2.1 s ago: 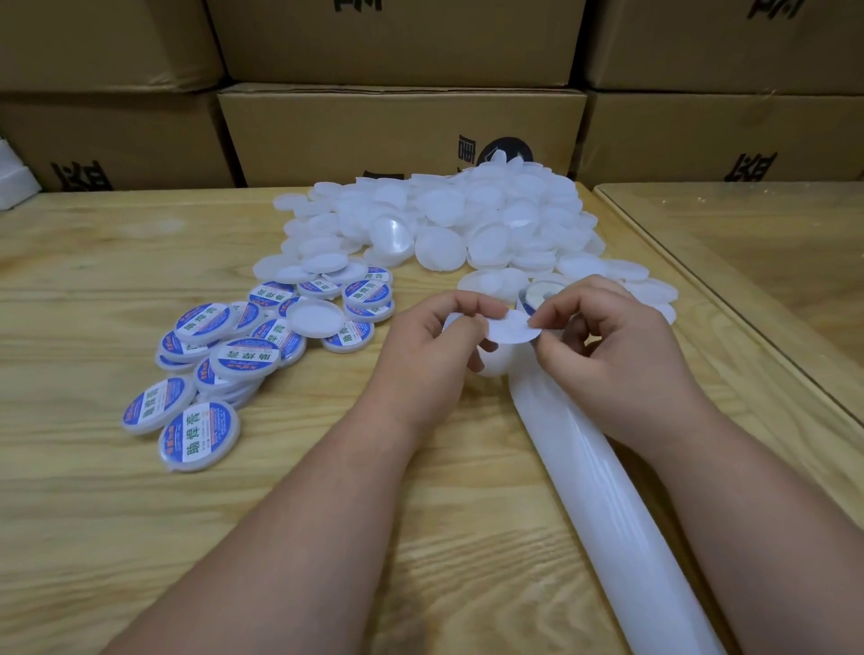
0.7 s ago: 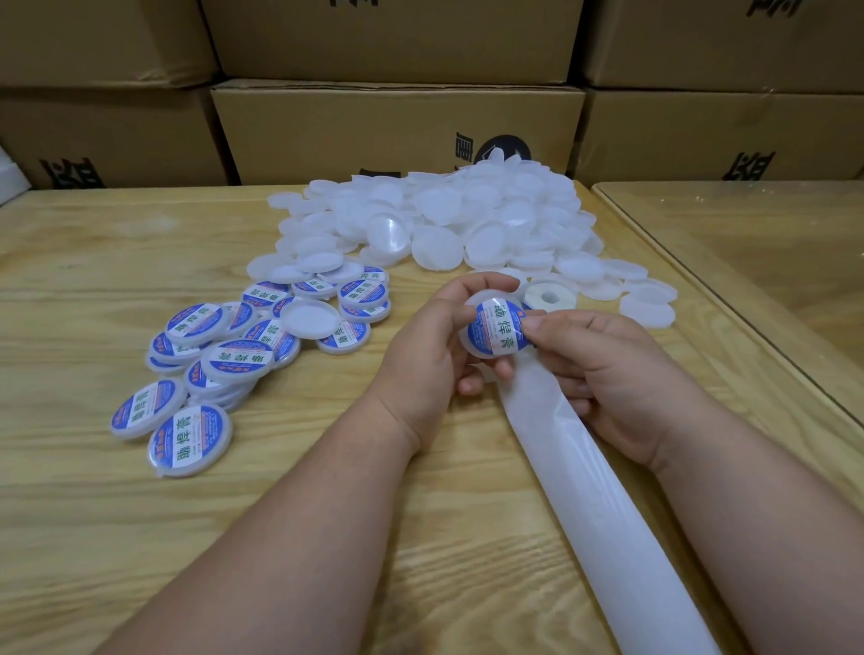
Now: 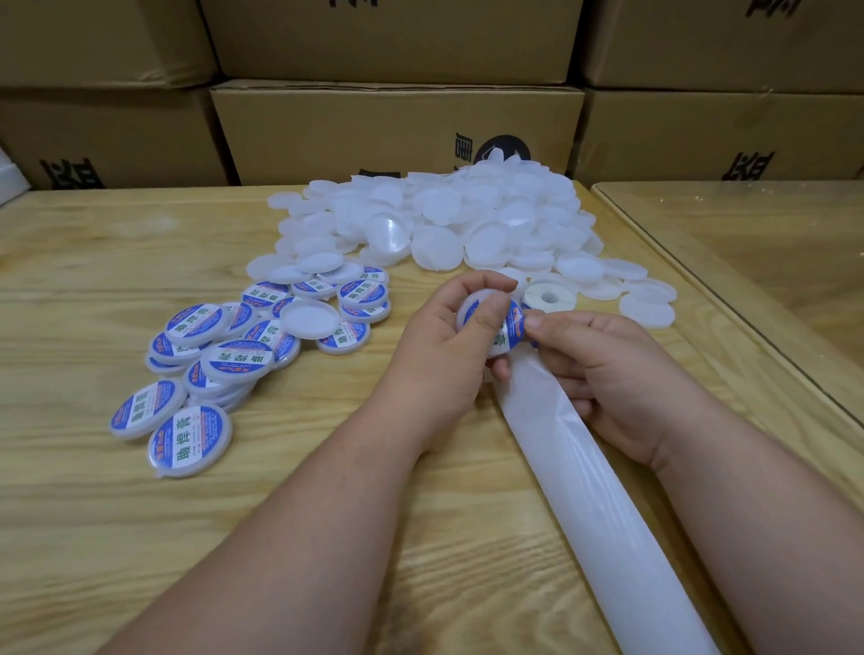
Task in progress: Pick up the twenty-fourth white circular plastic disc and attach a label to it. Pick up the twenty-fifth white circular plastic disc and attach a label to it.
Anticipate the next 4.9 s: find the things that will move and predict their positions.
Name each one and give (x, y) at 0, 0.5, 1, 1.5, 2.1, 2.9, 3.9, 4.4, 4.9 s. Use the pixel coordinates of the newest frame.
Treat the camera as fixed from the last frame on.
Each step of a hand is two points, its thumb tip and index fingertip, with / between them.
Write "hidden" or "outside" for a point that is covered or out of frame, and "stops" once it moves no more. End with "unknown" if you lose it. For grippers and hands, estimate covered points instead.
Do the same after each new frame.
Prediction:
white plastic disc: (485, 320) (466, 306) (438, 300) (335, 282) (378, 331) stops
white plastic disc: (485, 360) (485, 360) (485, 360) (485, 360) (485, 360) (471, 331) (544, 423) stops
label roll with backing strip: (548, 298) (548, 298) (548, 298) (530, 313) (536, 309) (557, 323) (557, 326) (558, 316) (561, 312)
round blue printed label: (497, 325) (469, 306) (439, 300) (335, 282) (378, 330) stops
left hand: (505, 294)/(523, 286) (487, 303)/(479, 274) (473, 287)/(457, 266) (367, 262)/(384, 275) (470, 302)/(477, 278) (485, 329)/(499, 305) (579, 431)/(572, 444) (582, 422)/(577, 437) (575, 424)/(571, 438)
right hand: (524, 319)/(516, 348) (538, 319)/(484, 312) (518, 327)/(502, 288) (558, 286)/(578, 341) (541, 320)/(536, 297) (530, 336)/(546, 333) (574, 281)/(542, 318) (566, 285)/(553, 292) (547, 319)/(542, 302)

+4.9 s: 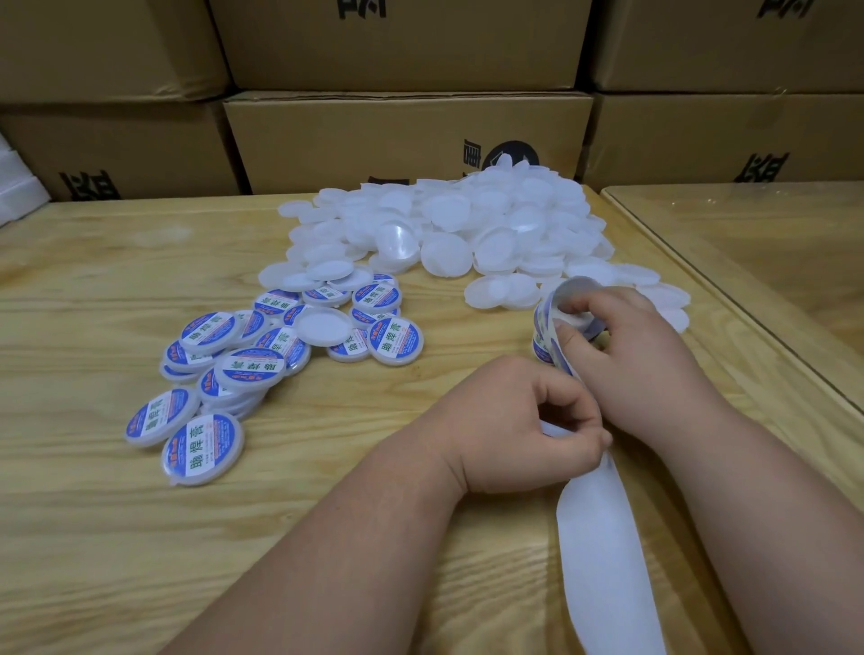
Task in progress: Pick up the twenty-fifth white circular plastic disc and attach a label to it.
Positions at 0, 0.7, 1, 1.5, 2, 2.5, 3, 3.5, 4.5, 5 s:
white plastic disc: (555, 429) (559, 435) (559, 433) (479, 331) (509, 349) (515, 356) (446, 313) (470, 322) (497, 328) (494, 327)
round blue printed label: hidden hidden hidden hidden hidden (553, 347) (506, 306) (537, 323) (501, 331) (498, 327)
left hand: (588, 433)/(584, 447) (598, 440)/(595, 459) (614, 441)/(601, 459) (522, 299)/(518, 305) (536, 349)/(550, 338) (564, 354)/(554, 313) (479, 319)/(498, 295) (507, 322)/(533, 315) (489, 309)/(512, 291) (507, 307)/(507, 287)
right hand: (558, 326)/(553, 308) (567, 339)/(546, 274) (553, 326)/(570, 306) (585, 317)/(588, 284) (564, 391)/(558, 393) (548, 358)/(543, 366) (584, 369)/(560, 320) (555, 333)/(550, 324) (521, 328)/(533, 361) (527, 329)/(538, 359)

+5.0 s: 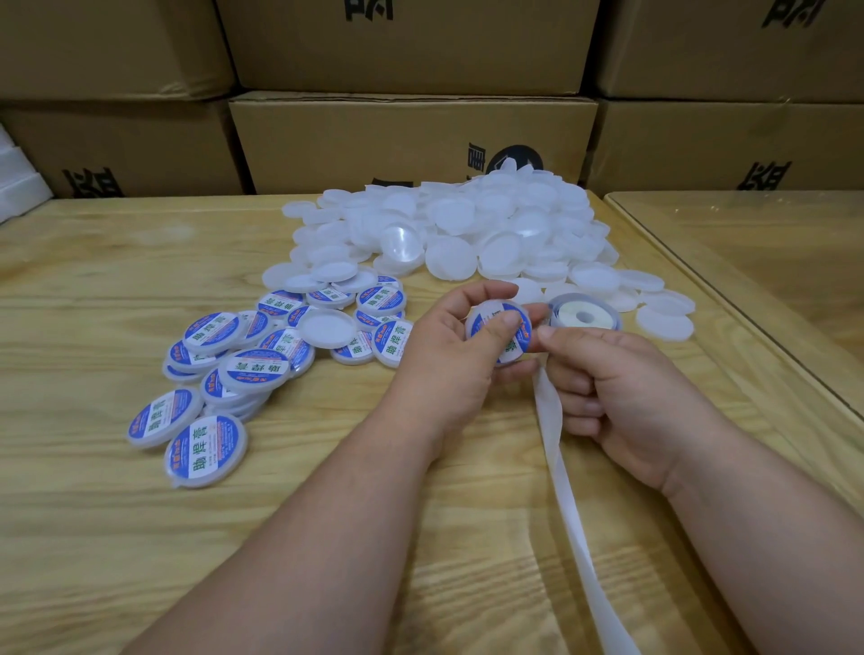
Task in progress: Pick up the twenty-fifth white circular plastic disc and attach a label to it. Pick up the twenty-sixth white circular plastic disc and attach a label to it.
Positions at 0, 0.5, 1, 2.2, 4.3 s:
white plastic disc: (498, 331) (463, 311) (373, 297) (386, 320) (386, 320)
round blue printed label: (501, 331) (464, 311) (373, 296) (386, 319) (386, 319)
left hand: (514, 312)/(514, 292) (498, 308)/(481, 277) (380, 284)/(377, 277) unknown
right hand: (533, 335)/(545, 365) (544, 335)/(516, 311) (550, 334)/(557, 357) unknown

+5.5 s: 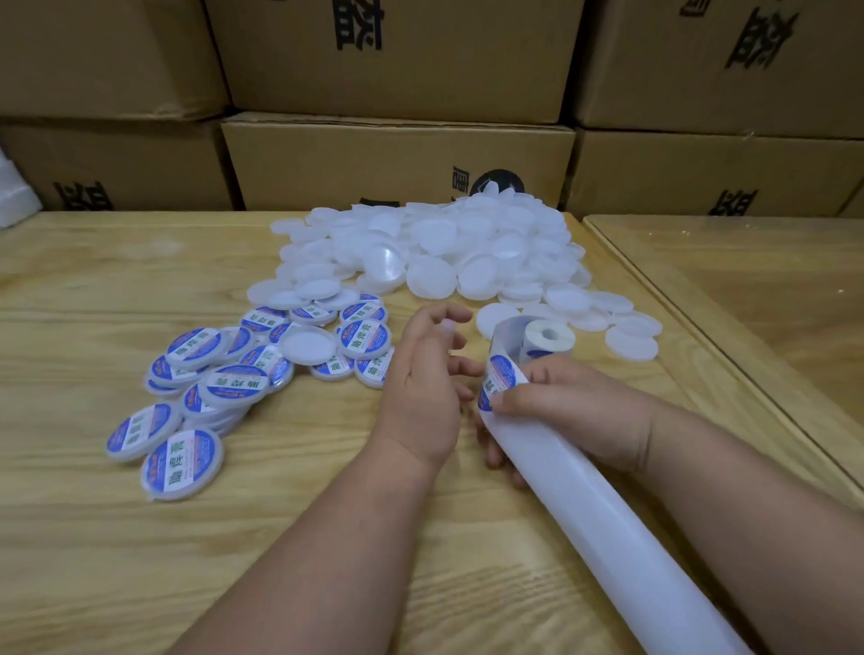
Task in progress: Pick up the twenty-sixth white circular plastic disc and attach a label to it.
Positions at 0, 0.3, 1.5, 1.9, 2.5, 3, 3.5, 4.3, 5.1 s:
white plastic disc: (448, 327) (476, 361) (474, 364) (440, 335) (450, 344) (447, 346) (460, 338) (473, 346) (480, 344)
round blue printed label: (497, 382) (501, 382) (522, 381) (486, 362) (504, 350) (514, 292) (475, 348) (480, 341) (482, 345)
left hand: (449, 327)/(475, 314) (516, 366)/(507, 358) (532, 383)/(527, 354) (470, 361)/(492, 334) (477, 356)/(503, 336) (426, 318)/(452, 314) (442, 306)/(482, 304) (461, 339)/(500, 319) (462, 305)/(502, 313)
right hand: (491, 410)/(494, 435) (502, 401)/(522, 421) (523, 400)/(514, 394) (560, 401)/(546, 374) (530, 352)/(530, 335) (524, 312)/(534, 313) (498, 357)/(498, 368) (503, 344)/(514, 366) (502, 351)/(520, 375)

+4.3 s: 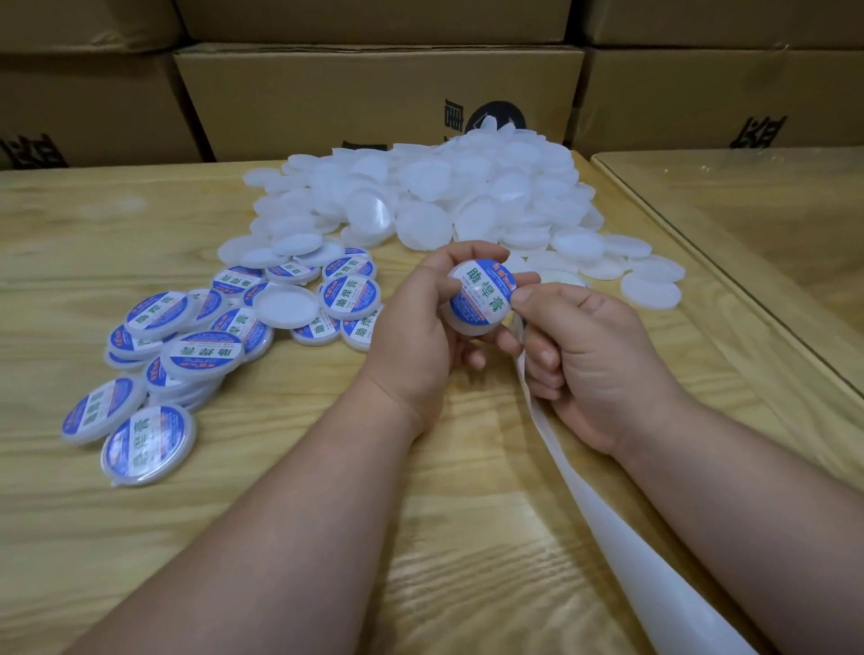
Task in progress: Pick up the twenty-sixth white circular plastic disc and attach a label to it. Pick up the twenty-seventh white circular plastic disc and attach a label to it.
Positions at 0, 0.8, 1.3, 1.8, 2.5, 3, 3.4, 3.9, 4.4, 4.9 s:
white plastic disc: (474, 298) (482, 296) (473, 296) (436, 271) (300, 287) stops
label roll with backing strip: (559, 281) (559, 281) (559, 281) (559, 281) (550, 302) (560, 292) (579, 286) (577, 287) (594, 301) (584, 340)
round blue printed label: (481, 293) (483, 297) (478, 296) (433, 270) (300, 285) stops
left hand: (459, 290)/(504, 265) (459, 249)/(506, 257) (484, 246)/(496, 254) (465, 245)/(458, 231) (373, 249)/(378, 238) (500, 314)/(506, 244) (545, 271)/(515, 195) (551, 271)/(543, 223) (551, 303)/(553, 233) (517, 319)/(509, 291)
right hand: (508, 294)/(523, 318) (507, 303)/(530, 329) (506, 300)/(503, 316) (543, 308)/(516, 294) (557, 305)/(555, 267) (538, 305)/(569, 260) (548, 299)/(584, 254) (545, 297)/(581, 259) (558, 309)/(586, 264) (573, 279)/(612, 352)

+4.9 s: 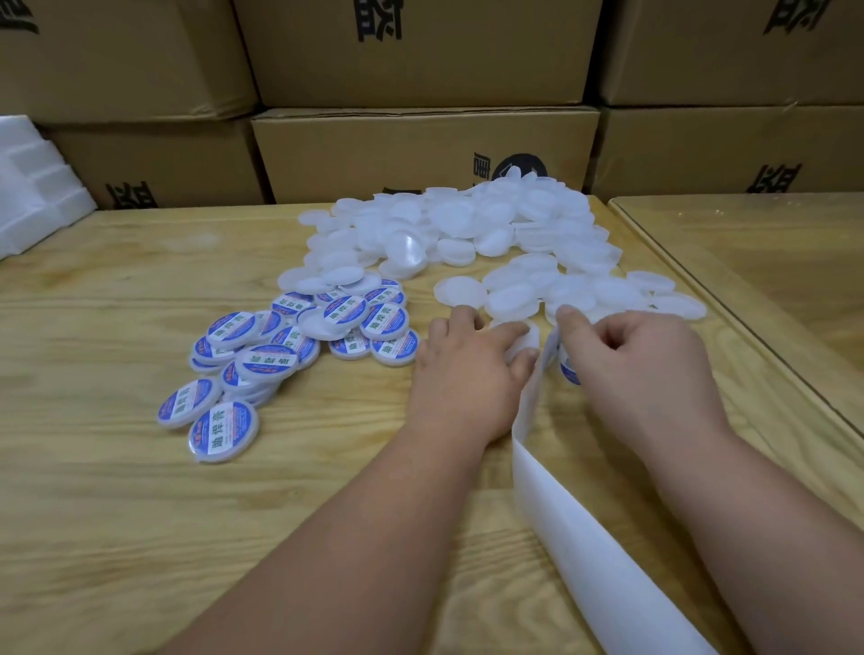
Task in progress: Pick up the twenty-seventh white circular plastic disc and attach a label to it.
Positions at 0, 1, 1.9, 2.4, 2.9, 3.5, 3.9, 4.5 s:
white plastic disc: (520, 338) (472, 343) (438, 319) (458, 337) (470, 348) (481, 337) stops
label roll with backing strip: (572, 358) (579, 326) (560, 323) (575, 322) stops
round blue printed label: hidden (507, 362) (481, 331) (504, 334) (529, 309) (490, 339) stops
left hand: (527, 344)/(522, 320) (489, 350)/(491, 318) (465, 326)/(485, 307) (481, 333)/(509, 329) (461, 319)/(496, 289) (469, 310)/(509, 306) (481, 317)/(518, 305) (496, 301)/(515, 295)
right hand: (569, 310)/(604, 372) (521, 367)/(523, 373) (551, 373)/(531, 325) (532, 342)/(533, 321) (549, 326)/(557, 333) (521, 343)/(520, 363) (520, 342)/(522, 365) (526, 341)/(509, 351)

